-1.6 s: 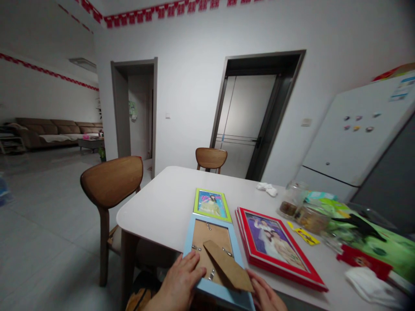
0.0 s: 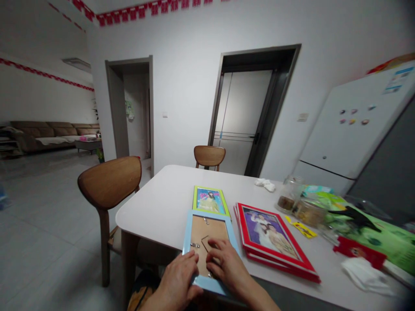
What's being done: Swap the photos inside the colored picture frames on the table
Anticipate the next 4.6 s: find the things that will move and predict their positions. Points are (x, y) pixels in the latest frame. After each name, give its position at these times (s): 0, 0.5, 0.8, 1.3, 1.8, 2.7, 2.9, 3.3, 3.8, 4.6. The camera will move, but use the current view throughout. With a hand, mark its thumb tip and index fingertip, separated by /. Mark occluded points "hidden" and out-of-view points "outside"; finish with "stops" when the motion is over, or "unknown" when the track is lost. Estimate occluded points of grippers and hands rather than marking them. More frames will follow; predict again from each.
left hand: (197, 294)/(200, 276) (199, 293)/(201, 274) (197, 290)/(199, 271) (200, 290)/(200, 278) (199, 295)/(202, 271) (200, 291)/(204, 269) (202, 292)/(203, 257) (198, 286)/(200, 255) (194, 286)/(200, 250) (197, 255)/(200, 242)
right hand: (211, 264)/(207, 265) (209, 266)/(205, 262) (199, 253)/(197, 248) (195, 241)/(194, 242) (204, 231)/(202, 226) (218, 253)/(214, 241) (220, 253)/(215, 244) (220, 248)/(216, 241) (219, 244)/(216, 237) (214, 241)/(213, 238)

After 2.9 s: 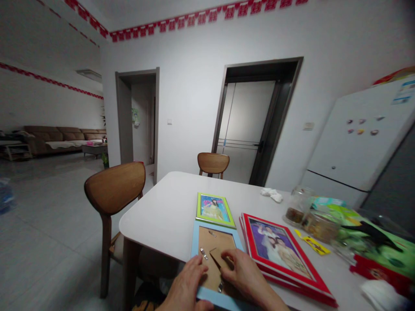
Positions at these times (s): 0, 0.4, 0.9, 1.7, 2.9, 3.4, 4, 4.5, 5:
brown backing board of the blue frame: (217, 257) (217, 255) (218, 255) (213, 255) (215, 257) (178, 240) (169, 242) (166, 233) (166, 233)
pink couple photo with cream paper backing: hidden hidden hidden hidden hidden (216, 261) (216, 261) (216, 261) (216, 249)
left hand: (207, 310)/(209, 271) (203, 303)/(206, 268) (199, 303)/(205, 263) (203, 268)/(205, 255) (196, 259)/(196, 257) (159, 239)/(160, 237) (156, 254)/(155, 239) (182, 262)/(182, 244) (230, 291)/(227, 250)
right hand: (227, 267)/(221, 258) (227, 262)/(222, 254) (226, 258)/(222, 250) (221, 255)/(218, 251) (238, 261)/(231, 265) (237, 262)/(230, 260) (234, 264)/(228, 257) (246, 277)/(245, 256) (235, 251)/(240, 237)

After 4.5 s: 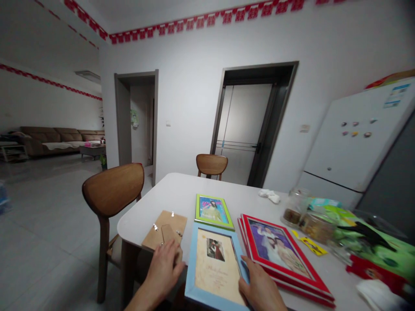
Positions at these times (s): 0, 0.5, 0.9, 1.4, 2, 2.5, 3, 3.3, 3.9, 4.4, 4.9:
light blue picture frame: (217, 265) (219, 263) (215, 264) (217, 262) (217, 264) (216, 265) (217, 264) (217, 263) (214, 261) (212, 259) (212, 259)
pink couple photo with cream paper backing: (217, 263) (215, 249) (190, 240) (184, 252) (186, 252) (221, 244) (223, 259) (219, 256) (216, 255) (212, 258) (210, 256)
left hand: (181, 263)/(181, 245) (229, 291)/(226, 251) (175, 245)/(173, 232) (172, 257)/(171, 256) (175, 258)/(173, 256) (217, 276)/(226, 272) outside/(203, 268) outside/(204, 279) outside/(202, 274) outside/(202, 286) (181, 274)/(185, 251)
right hand: (245, 277)/(243, 256) (234, 251)/(239, 238) (239, 264)/(242, 250) (241, 267)/(241, 258) (241, 269)/(242, 258) (230, 241)/(221, 234) (244, 259)/(242, 244) (236, 256)/(233, 244) (232, 255)/(229, 245) (225, 263)/(221, 257) (215, 261)/(210, 252)

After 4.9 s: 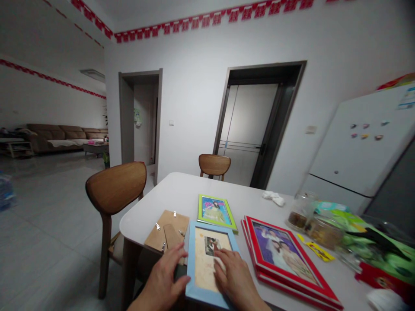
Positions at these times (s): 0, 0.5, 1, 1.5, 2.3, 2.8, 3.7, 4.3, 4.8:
brown backing board of the blue frame: (169, 234) (166, 233) (169, 233) (163, 234) (214, 257) stops
left hand: (183, 275)/(188, 253) (169, 261)/(172, 244) (160, 255)/(159, 233) (160, 251)/(158, 233) (211, 284)/(208, 269) outside/(207, 279) (210, 304)/(206, 270) (210, 307)/(207, 267) (209, 305)/(207, 270)
right hand: (218, 264)/(213, 254) (179, 253)/(183, 240) (173, 256)/(174, 241) (171, 247)/(169, 237) (232, 281)/(228, 268) (227, 275)/(222, 264) (234, 254)/(230, 257) (223, 281)/(216, 282) (218, 290)/(212, 291)

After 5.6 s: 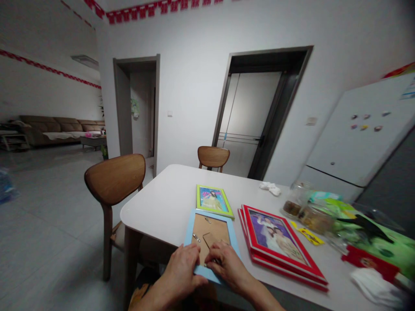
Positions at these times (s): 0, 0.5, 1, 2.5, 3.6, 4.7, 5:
light blue picture frame: (213, 243) (215, 243) (214, 247) (221, 224) (282, 231) stops
lime green picture frame: (214, 201) (214, 201) (214, 201) (214, 201) (214, 201) (204, 221) (199, 216)
left hand: (205, 282)/(200, 264) (207, 285)/(204, 265) (207, 289)/(202, 268) (218, 249)/(220, 237) (248, 228)/(242, 217) (215, 245)/(217, 235) (206, 223)/(194, 202)
right hand: (211, 262)/(207, 267) (206, 242)/(199, 242) (204, 233)/(201, 236) (239, 232)/(232, 232) (299, 227)/(295, 219) (238, 235)/(236, 222) (213, 231)/(211, 216)

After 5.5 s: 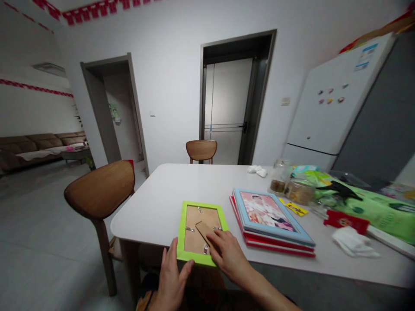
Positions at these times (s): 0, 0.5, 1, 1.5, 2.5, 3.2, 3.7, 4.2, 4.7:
lime green picture frame: (204, 232) (207, 236) (208, 234) (208, 235) (211, 235) stops
brown backing board of the green frame: (203, 231) (207, 233) (207, 233) (207, 233) (207, 233) (209, 232) (207, 226) (169, 220) (159, 227)
left hand: (187, 259)/(177, 238) (194, 267)/(193, 249) (195, 268)/(192, 258) (195, 270)/(191, 258) (196, 269)/(193, 258) (197, 267)/(194, 255) (196, 253)/(188, 231) (160, 222)/(164, 223) (147, 226)/(144, 216)
right hand: (212, 245)/(205, 237) (207, 252)/(202, 251) (195, 232)/(194, 231) (200, 218)/(200, 216) (220, 224)/(216, 227) (212, 225)/(213, 230) (214, 227)/(211, 212) (227, 222)/(226, 227) (229, 226)/(231, 227)

